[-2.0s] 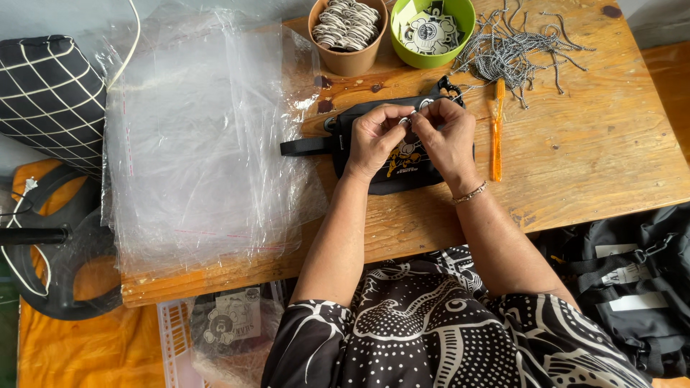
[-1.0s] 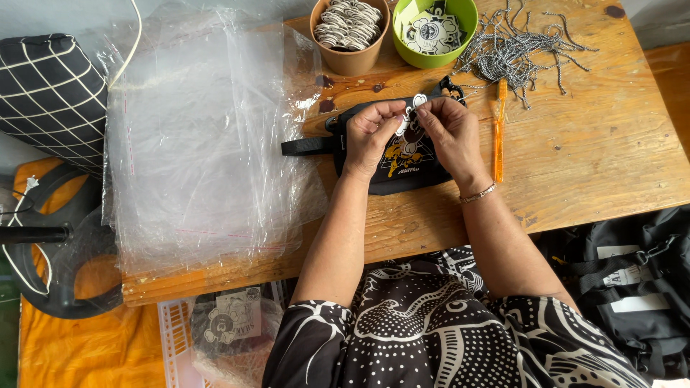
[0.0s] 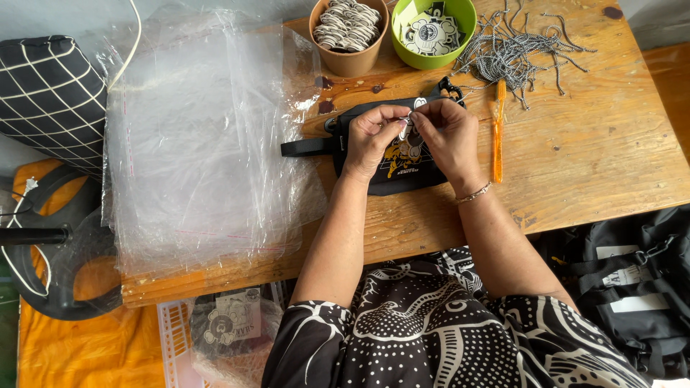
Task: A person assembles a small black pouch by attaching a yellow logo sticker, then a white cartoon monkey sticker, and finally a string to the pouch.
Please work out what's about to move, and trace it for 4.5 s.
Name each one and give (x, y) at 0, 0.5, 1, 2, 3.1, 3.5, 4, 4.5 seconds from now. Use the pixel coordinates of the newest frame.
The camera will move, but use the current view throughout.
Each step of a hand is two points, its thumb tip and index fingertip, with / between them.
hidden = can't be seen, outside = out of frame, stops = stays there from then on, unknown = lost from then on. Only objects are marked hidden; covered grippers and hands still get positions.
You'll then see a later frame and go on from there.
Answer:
white cartoon monkey tag: (412, 120) (411, 123) (410, 132) (410, 132) (401, 120) (406, 141) (411, 142) (410, 127)
silver ball chain string: (420, 111) (419, 111) (411, 118) (410, 119) (409, 116) (397, 119) (413, 114) (441, 128)
left hand: (406, 126)/(409, 110) (407, 125)/(410, 108) (407, 119)/(402, 101) (406, 121)/(401, 95) (374, 113)/(359, 91) (377, 113)/(361, 91) stops
right hand: (415, 114)/(417, 115) (407, 114)/(413, 108) (406, 121)/(408, 116) (404, 119)/(407, 114) (429, 119)/(422, 111) (401, 123)/(400, 114) (415, 110)/(412, 107) (418, 110)/(417, 110)

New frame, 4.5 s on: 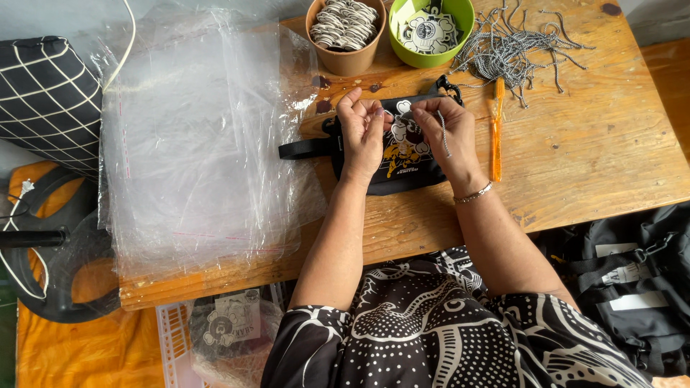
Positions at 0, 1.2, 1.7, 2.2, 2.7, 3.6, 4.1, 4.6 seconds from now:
white cartoon monkey tag: (409, 127) (436, 140) (448, 158) (424, 154) (425, 150) (418, 153) (426, 147) (425, 150)
silver ball chain string: (440, 127) (446, 148) (444, 148) (421, 128) (432, 126) (417, 117) (439, 109) (437, 106)
left hand: (379, 113)/(360, 90) (409, 123)/(402, 116) (411, 145)/(402, 114) (416, 133)/(420, 124) (388, 110)/(388, 110) (404, 111)/(400, 105) (412, 110)/(415, 101) (421, 94)/(424, 86)
right hand: (417, 110)/(415, 110) (430, 125)/(435, 134) (444, 116)/(450, 130) (413, 114)/(417, 128) (421, 115)/(419, 121) (405, 117)/(396, 106) (431, 104)/(422, 106) (431, 105)/(421, 108)

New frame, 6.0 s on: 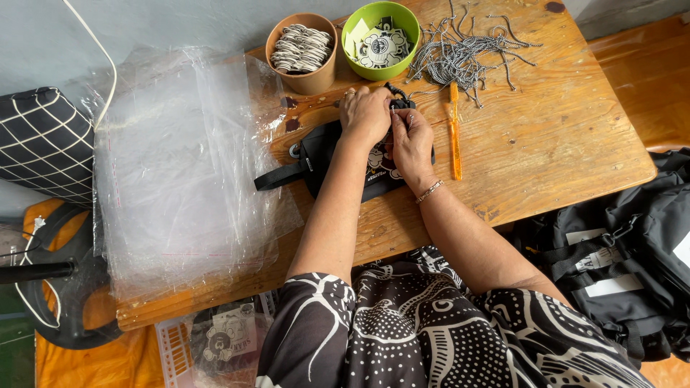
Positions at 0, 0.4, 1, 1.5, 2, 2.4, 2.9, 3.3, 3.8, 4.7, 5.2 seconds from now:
silver ball chain string: (401, 115) (403, 114) (403, 116) (402, 116) (402, 116) (403, 115) (400, 115) (390, 99) stops
left hand: (385, 97)/(392, 99) (389, 93)/(388, 101) (392, 98)/(389, 105) (396, 103)/(394, 101) (385, 101)/(389, 102) (374, 109)/(369, 107) (377, 105)/(374, 103) (380, 98)/(382, 97) (384, 105)/(386, 100) stops
right hand: (398, 114)/(389, 115) (397, 116)/(389, 117) (398, 116)/(389, 122) (398, 115)/(389, 123) (398, 116)/(390, 121) (399, 117)/(391, 120) (396, 117)/(387, 118) (393, 100)/(388, 98) (389, 103)/(387, 100) (389, 105)/(388, 102) (391, 104)/(392, 103)

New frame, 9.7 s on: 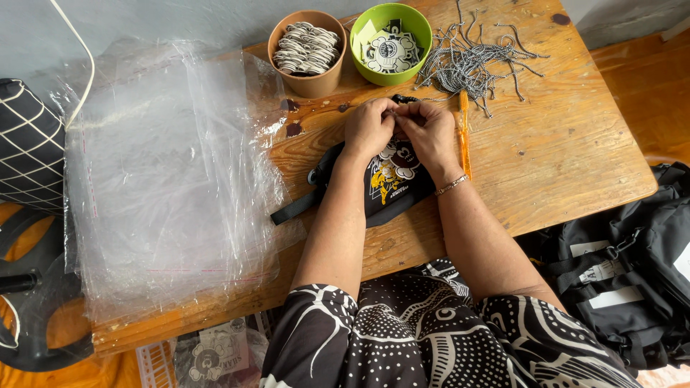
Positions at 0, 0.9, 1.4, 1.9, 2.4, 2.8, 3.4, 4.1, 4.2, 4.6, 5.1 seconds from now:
left hand: (391, 115)/(399, 110) (390, 106)/(390, 110) (394, 105)/(392, 109) (394, 107)/(393, 108) (397, 110)/(396, 110) (396, 105)/(396, 110) (396, 108)/(397, 110) (394, 108)/(394, 109) (395, 105)/(394, 109) (391, 99)/(388, 106) (380, 94)/(385, 106)

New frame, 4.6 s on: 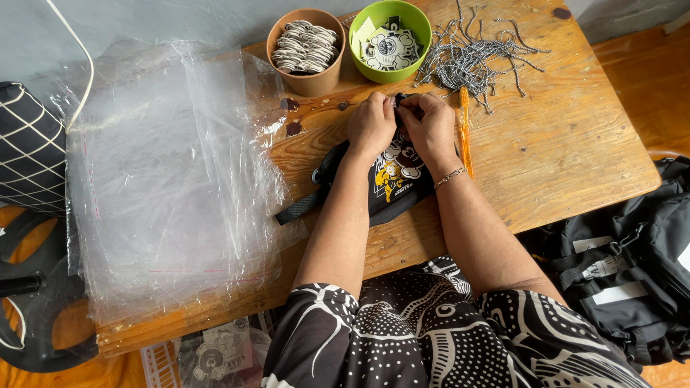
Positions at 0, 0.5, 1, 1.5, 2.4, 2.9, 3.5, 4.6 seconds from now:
white cartoon monkey tag: (408, 155) (406, 152) (408, 145) (405, 142) (393, 149) (398, 149) (396, 145) (398, 151)
left hand: (391, 98)/(388, 105) (379, 93)/(385, 105) (385, 89)/(391, 94) (401, 116)/(402, 99) (394, 108)/(391, 99) (391, 95)/(385, 90) (394, 94)/(393, 96) (389, 103)/(403, 95)
right hand: (401, 107)/(404, 103) (404, 119)/(401, 109) (408, 115)/(408, 99) (413, 106)/(417, 92) (401, 129)/(393, 105) (398, 112)/(395, 116) (398, 106)/(395, 108) (396, 118)/(396, 114)

